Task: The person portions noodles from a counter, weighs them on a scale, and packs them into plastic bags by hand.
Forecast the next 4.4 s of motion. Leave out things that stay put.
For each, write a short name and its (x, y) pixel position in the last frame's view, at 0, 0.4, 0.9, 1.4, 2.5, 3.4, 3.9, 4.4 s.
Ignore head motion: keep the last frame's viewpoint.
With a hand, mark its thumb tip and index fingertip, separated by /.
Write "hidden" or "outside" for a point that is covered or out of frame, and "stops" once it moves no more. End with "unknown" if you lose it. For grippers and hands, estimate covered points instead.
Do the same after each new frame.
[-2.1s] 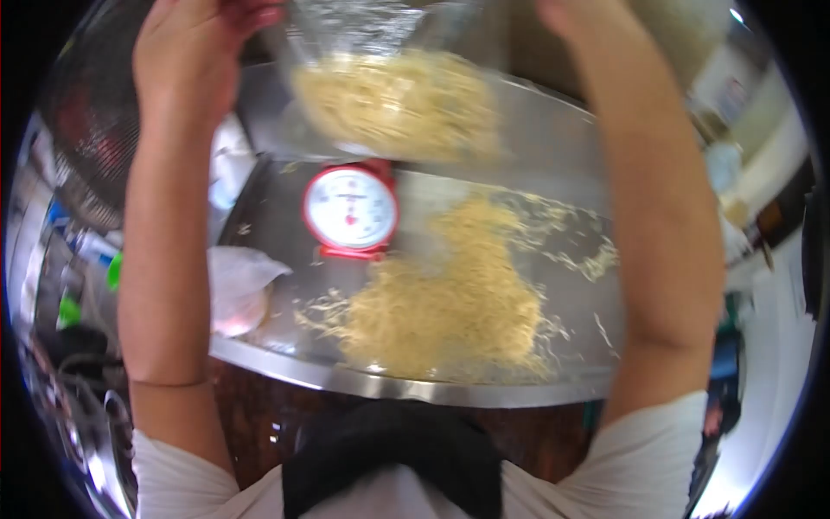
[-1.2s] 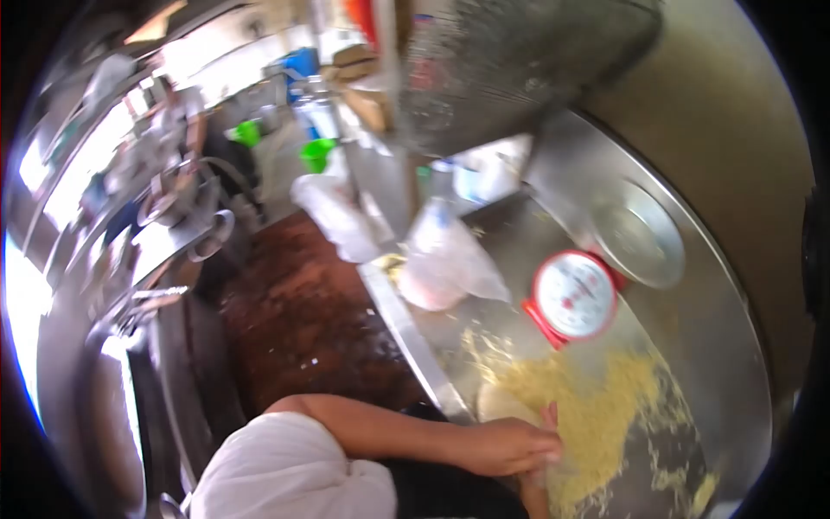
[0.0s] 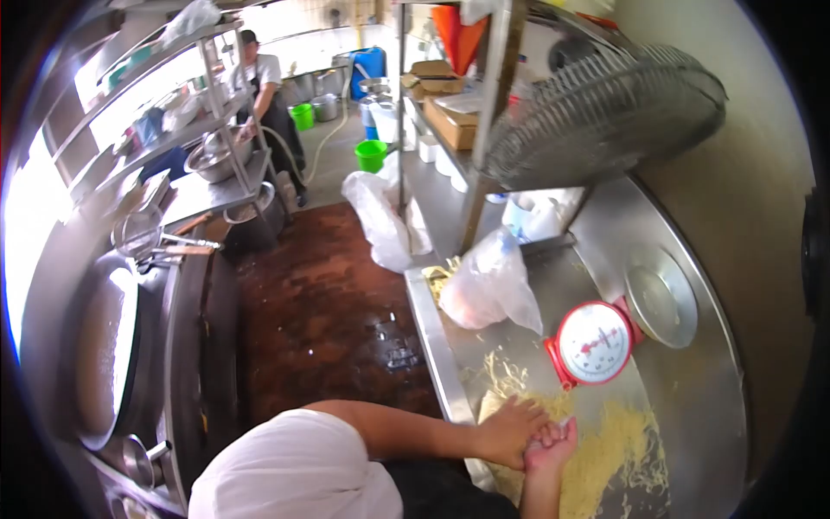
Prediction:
clear plastic bag of noodles: (516, 441) (509, 459) (509, 414) (512, 413) (506, 415) (331, 510) hidden hidden
left hand: (531, 450)/(541, 420) (518, 443)/(531, 426) (508, 440)/(495, 438) (513, 415)/(528, 408) (514, 418)/(515, 411) (342, 510)/(334, 507) unknown
right hand: (576, 420)/(563, 434) (545, 442)/(544, 443) (491, 439)/(481, 447) (534, 416)/(526, 417) (512, 427)/(516, 418) (459, 489)/(458, 494) outside outside

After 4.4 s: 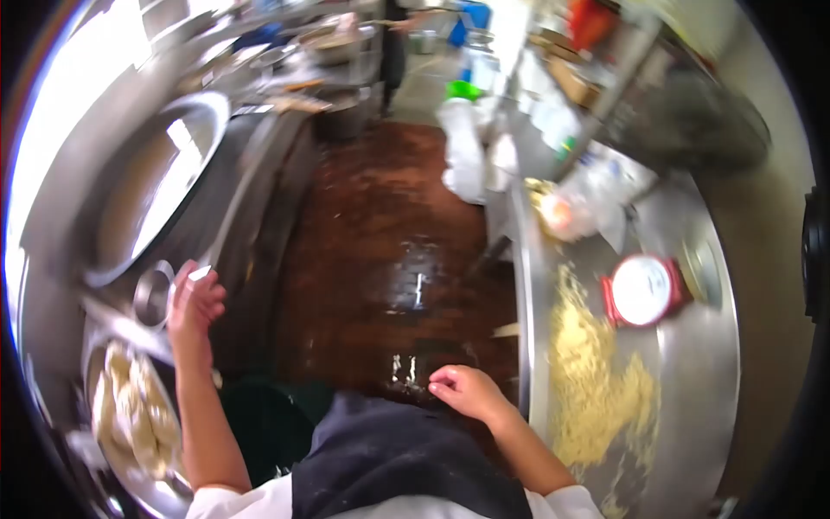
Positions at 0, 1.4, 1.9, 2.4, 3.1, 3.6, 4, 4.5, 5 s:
clear plastic bag: (590, 201) (614, 168) (623, 190) (631, 199) (611, 242) (550, 286) (575, 285) (571, 294) (576, 297)
blue-capped bottle draped with plastic bags: (573, 208) (578, 196) (572, 209) (556, 223) (600, 189) (600, 189) (595, 195) (592, 192) (609, 174)
left hand: (190, 286)/(192, 269) (582, 208)/(583, 165) (580, 193)/(579, 168) (547, 202)/(542, 202) (586, 177)/(586, 146) (599, 167)/(593, 131) (617, 188)/(616, 169) (593, 190)/(602, 157) (580, 219)/(604, 203)
right hand: (434, 389)/(437, 383) (641, 182)/(638, 192) (651, 202)/(649, 202) (686, 224)/(681, 219) (670, 262)/(663, 259) (614, 297)/(610, 297) (629, 263)/(621, 260) (630, 278)/(618, 272) (634, 301)/(623, 288)

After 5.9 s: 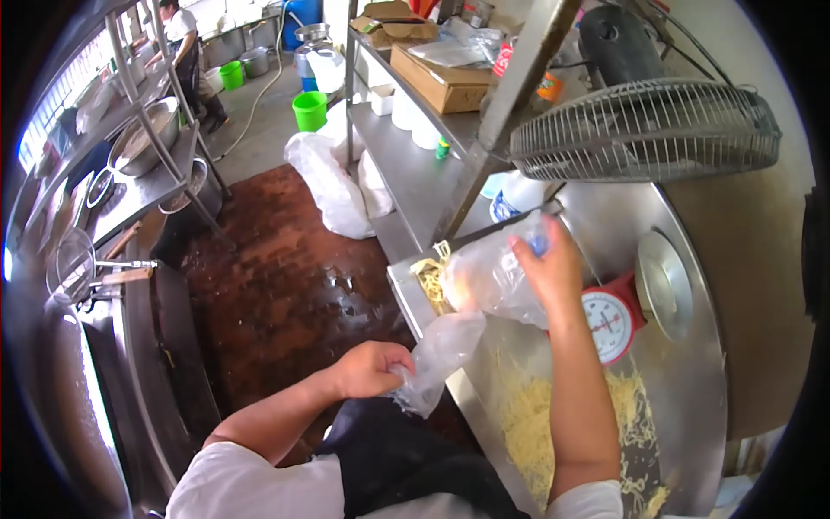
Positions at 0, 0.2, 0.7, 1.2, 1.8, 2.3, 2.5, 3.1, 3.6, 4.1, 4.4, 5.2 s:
clear plastic bag: (438, 357) (428, 343) (388, 282) (423, 261) (327, 137) (422, 88) (445, 81) (395, 63) (414, 326) (546, 451) (521, 452) (562, 327)
blue-capped bottle draped with plastic bags: (495, 272) (498, 279) (507, 290) (517, 296) (415, 101) (481, 62) (490, 63) (465, 40) hidden hidden hidden hidden
large bunch of yellow noodles: (534, 428) (534, 428) (534, 428) (534, 428) (534, 428) (534, 428) (534, 428) (534, 428) (554, 406) (588, 431) (563, 440) (639, 440)
left hand: (395, 380)/(409, 372) (388, 377)/(402, 368) (502, 316)/(496, 233) (555, 277)/(543, 246) (409, 16)/(376, 13) (507, 9)/outside (516, 6)/outside (343, 12)/outside (409, 347)/(411, 345) (514, 468)/(515, 447) (509, 421)/(514, 418) (554, 279)/(568, 279)
right hand: (520, 244)/(545, 230) (518, 246)/(542, 251) (520, 279)/(544, 258) (516, 365)/(533, 333) (556, 411)/(557, 402) (518, 417)/(519, 409) (519, 421)/(520, 414) (516, 425)/(534, 409) (550, 426)/(573, 410) (594, 453)/(598, 436) (551, 473)/(573, 450) (651, 456)/(657, 426)

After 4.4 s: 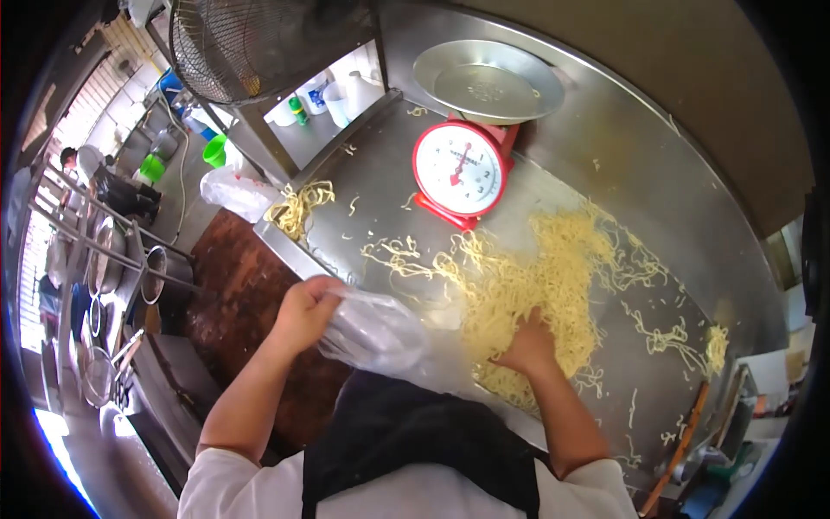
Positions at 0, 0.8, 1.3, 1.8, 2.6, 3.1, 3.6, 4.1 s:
clear plastic bag: (383, 335) (305, 185) (377, 234) (377, 212) (411, 276) (417, 292) (409, 295) (394, 284)
large bunch of yellow noodles: (512, 311) (550, 275) (480, 296) (448, 301) (436, 298) (450, 303) (432, 289) (406, 283)
left hand: (335, 302)/(344, 297) (244, 157)/(258, 148) (501, 219)/(494, 219) (488, 227)/(469, 212) (399, 239)/(405, 235) (420, 287)/(428, 263) (393, 283)/(392, 266) (365, 252)/(373, 243)
right hand: (502, 358)/(523, 320) (569, 288)/(570, 239) (491, 280)/(489, 245) (457, 275)/(452, 245) (482, 271)/(475, 259) (492, 318)/(495, 300) (465, 308)/(473, 264) (465, 299)/(459, 284)

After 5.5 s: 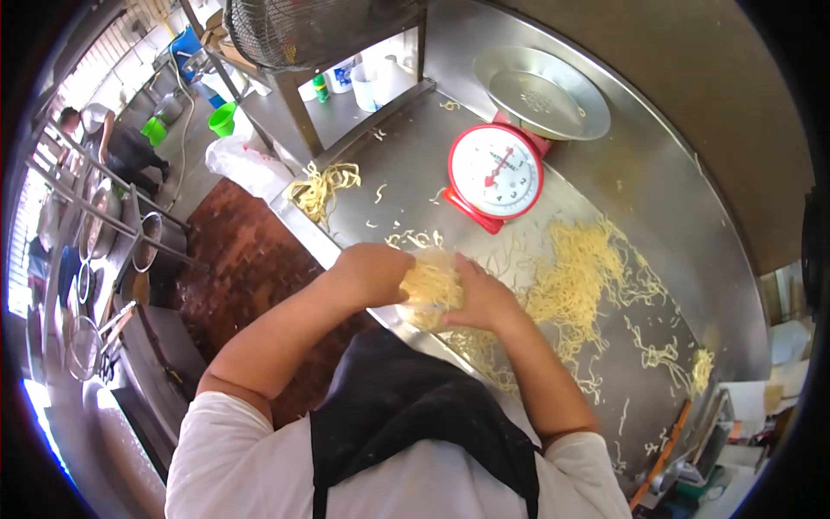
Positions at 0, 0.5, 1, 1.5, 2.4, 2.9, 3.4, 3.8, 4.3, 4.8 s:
clear plastic bag: (428, 288) (425, 274) (428, 268) (420, 263) (426, 270) (420, 269) (422, 263) (406, 257) (426, 278) (406, 263)
large bunch of yellow noodles: (431, 283) (418, 283) (421, 270) (414, 263) (415, 270) (409, 270) (403, 266) (399, 264) (423, 282) (400, 263)
small handful of yellow noodles: hidden hidden hidden hidden (547, 308) (678, 206) (454, 187) (413, 247) hidden hidden
left hand: (400, 291)/(404, 268) (438, 199)/(449, 199) (429, 215)/(439, 218) (416, 198)/(429, 202) (394, 215)/(408, 223) (394, 213)/(403, 227) (413, 190)/(428, 201) (396, 179)/(413, 191) (435, 226)/(445, 240) (392, 215)/(374, 226)
right hand: (455, 309)/(464, 260) (429, 251)/(438, 243) (460, 300)/(477, 284) (422, 156)/(421, 145) (548, 318)/(552, 304) (686, 204)/(686, 192) (467, 200)/(463, 180) (429, 271)/(448, 225) (457, 279)/(464, 278) (509, 287)/(511, 286)

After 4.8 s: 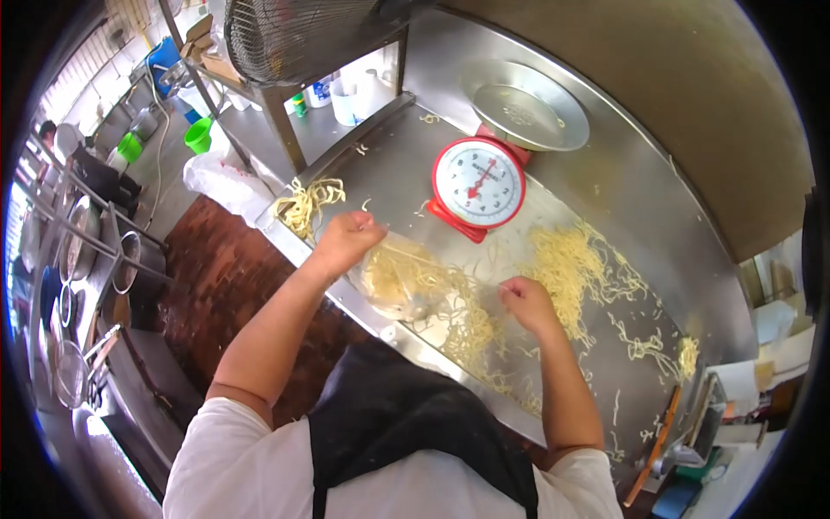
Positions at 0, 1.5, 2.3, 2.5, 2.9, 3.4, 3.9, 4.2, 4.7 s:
clear plastic bag: (402, 276) (417, 289) (399, 281) (402, 278) (396, 273) (396, 264) (391, 267) (409, 276) (434, 268)
large bunch of yellow noodles: (396, 276) (412, 295) (396, 287) (400, 280) (390, 279) (393, 266) (387, 267) (403, 277) (426, 272)
left hand: (386, 230)/(368, 241) (432, 258)/(434, 269) (391, 251)/(396, 242) (396, 238)/(402, 240) (396, 211)/(404, 216) (394, 216)/(403, 221) (384, 206)/(391, 212) (375, 248)/(379, 242) (405, 197)/(415, 206)
right hand: (499, 293)/(500, 292) (438, 274)/(442, 268) (406, 277)/(438, 292) (419, 300)/(443, 303) (398, 264)/(409, 265) (416, 250)/(408, 241) (421, 250)/(424, 226) (458, 298)/(463, 268) (505, 270)/(491, 257)

